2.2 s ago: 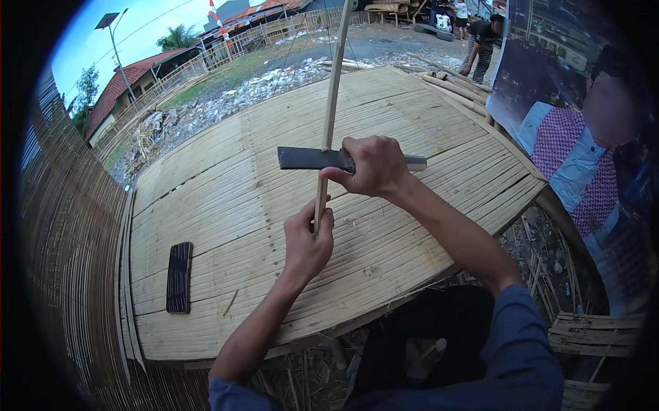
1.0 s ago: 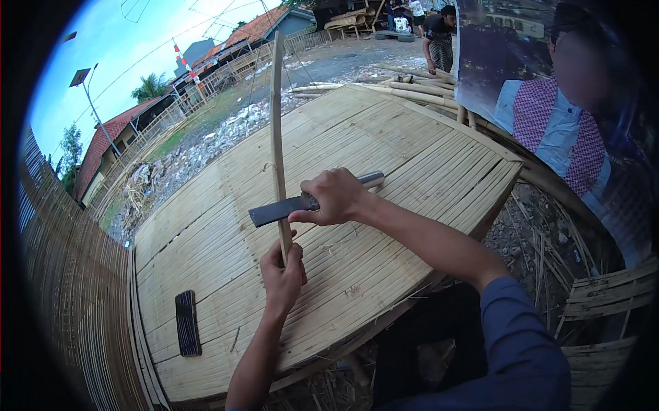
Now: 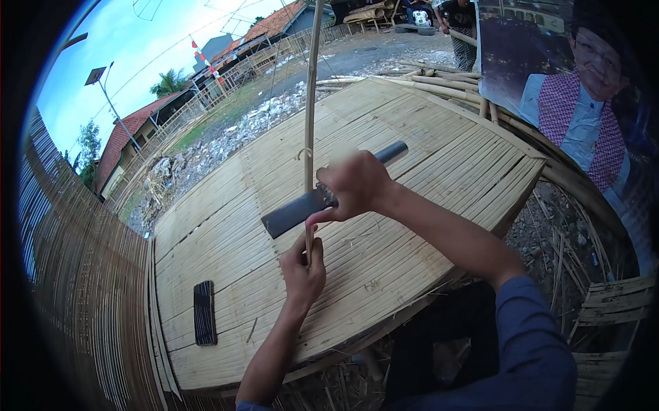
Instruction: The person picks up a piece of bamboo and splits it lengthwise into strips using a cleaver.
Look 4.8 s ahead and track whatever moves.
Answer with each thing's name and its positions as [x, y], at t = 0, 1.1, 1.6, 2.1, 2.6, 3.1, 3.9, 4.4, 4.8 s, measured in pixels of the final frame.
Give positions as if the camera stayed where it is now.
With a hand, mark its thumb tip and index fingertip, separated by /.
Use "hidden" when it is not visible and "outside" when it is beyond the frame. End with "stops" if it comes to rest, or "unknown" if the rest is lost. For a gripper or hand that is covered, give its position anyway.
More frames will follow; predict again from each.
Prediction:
long bamboo strip: [310, 128] [313, 144] [288, 150] [281, 143] [281, 154] [292, 161] [271, 166] [271, 161] [251, 148]
metal-handled cleaver: [323, 197] [348, 145] [345, 185] [344, 164] [331, 148] [332, 184] [312, 187] [316, 203] [313, 220]
left hand: [317, 237]/[315, 228] [319, 233]/[320, 225] [303, 228]/[308, 224] [302, 227]/[303, 218] [299, 224]/[302, 218] [308, 227]/[312, 218] [301, 230]/[294, 215] [301, 229]/[297, 236] [302, 237]/[296, 240]
right hand: [312, 220]/[342, 182] [327, 149]/[360, 149] [345, 194]/[347, 170] [354, 163]/[355, 152] [331, 159]/[341, 146] [344, 175]/[348, 170] [329, 178]/[335, 177] [337, 184]/[336, 179] [317, 241]/[336, 202]

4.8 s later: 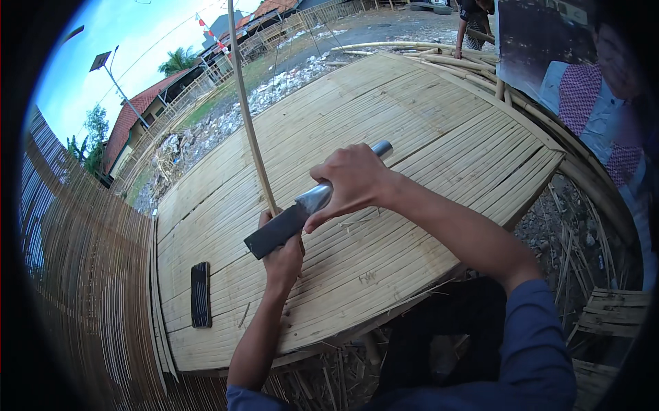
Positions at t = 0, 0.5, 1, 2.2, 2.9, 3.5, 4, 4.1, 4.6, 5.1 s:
long bamboo strip: [248, 123] [263, 132] [273, 140] [291, 141] [299, 147] [282, 146] [272, 147] [272, 147] [274, 147] [280, 150]
metal-handled cleaver: [312, 201] [307, 183] [313, 207] [315, 189] [319, 187] [314, 193] [307, 192] [312, 199] stops
left hand: [301, 218]/[295, 221] [276, 222]/[291, 206] [280, 209]/[290, 219] [290, 210]/[303, 230] [311, 219]/[318, 232] [300, 215]/[308, 231] [295, 207]/[299, 229] [296, 211]/[299, 228] stops
right hand: [315, 225]/[338, 182] [306, 208]/[319, 173] [305, 229]/[337, 194] [305, 212]/[338, 181] [311, 209]/[342, 177] [304, 218]/[336, 185] [297, 217]/[336, 186] [301, 221]/[338, 188] [306, 225]/[339, 188] [306, 225]/[339, 187]

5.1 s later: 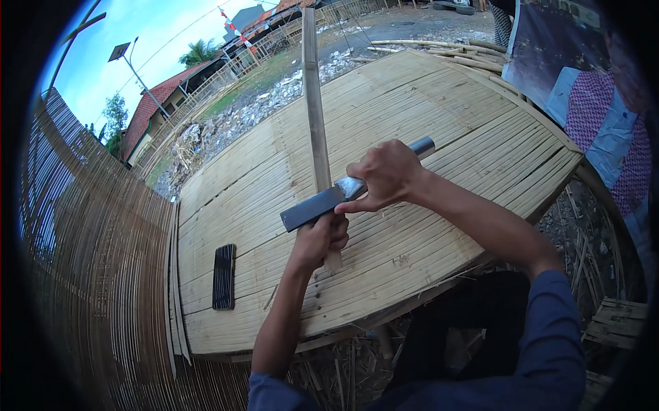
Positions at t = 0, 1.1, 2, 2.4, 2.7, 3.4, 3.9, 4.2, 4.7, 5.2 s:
long bamboo strip: [318, 137] [326, 137] [329, 130] [326, 138] [327, 138] [343, 127] [338, 138] [346, 130] [351, 140] [343, 125]
metal-handled cleaver: [349, 188] [354, 169] [354, 185] [351, 155] [354, 159] [362, 135] [378, 131] [367, 145] [364, 147] [361, 148]
left hand: [335, 197]/[337, 212] [340, 197]/[341, 214] [341, 196]/[350, 202] [343, 196]/[350, 201] [342, 195]/[350, 201] [353, 203]/[359, 211] [344, 200]/[352, 206] [327, 189]/[358, 199] [333, 193]/[361, 200] [359, 206]/[366, 188]
right hand: [340, 209]/[372, 176] [343, 206]/[373, 173] [343, 199]/[374, 166] [340, 181]/[375, 155] [344, 185]/[379, 158] [351, 153]/[386, 138] [363, 145]/[396, 134] [355, 160]/[381, 141] [354, 172]/[364, 135] [355, 179]/[363, 133]

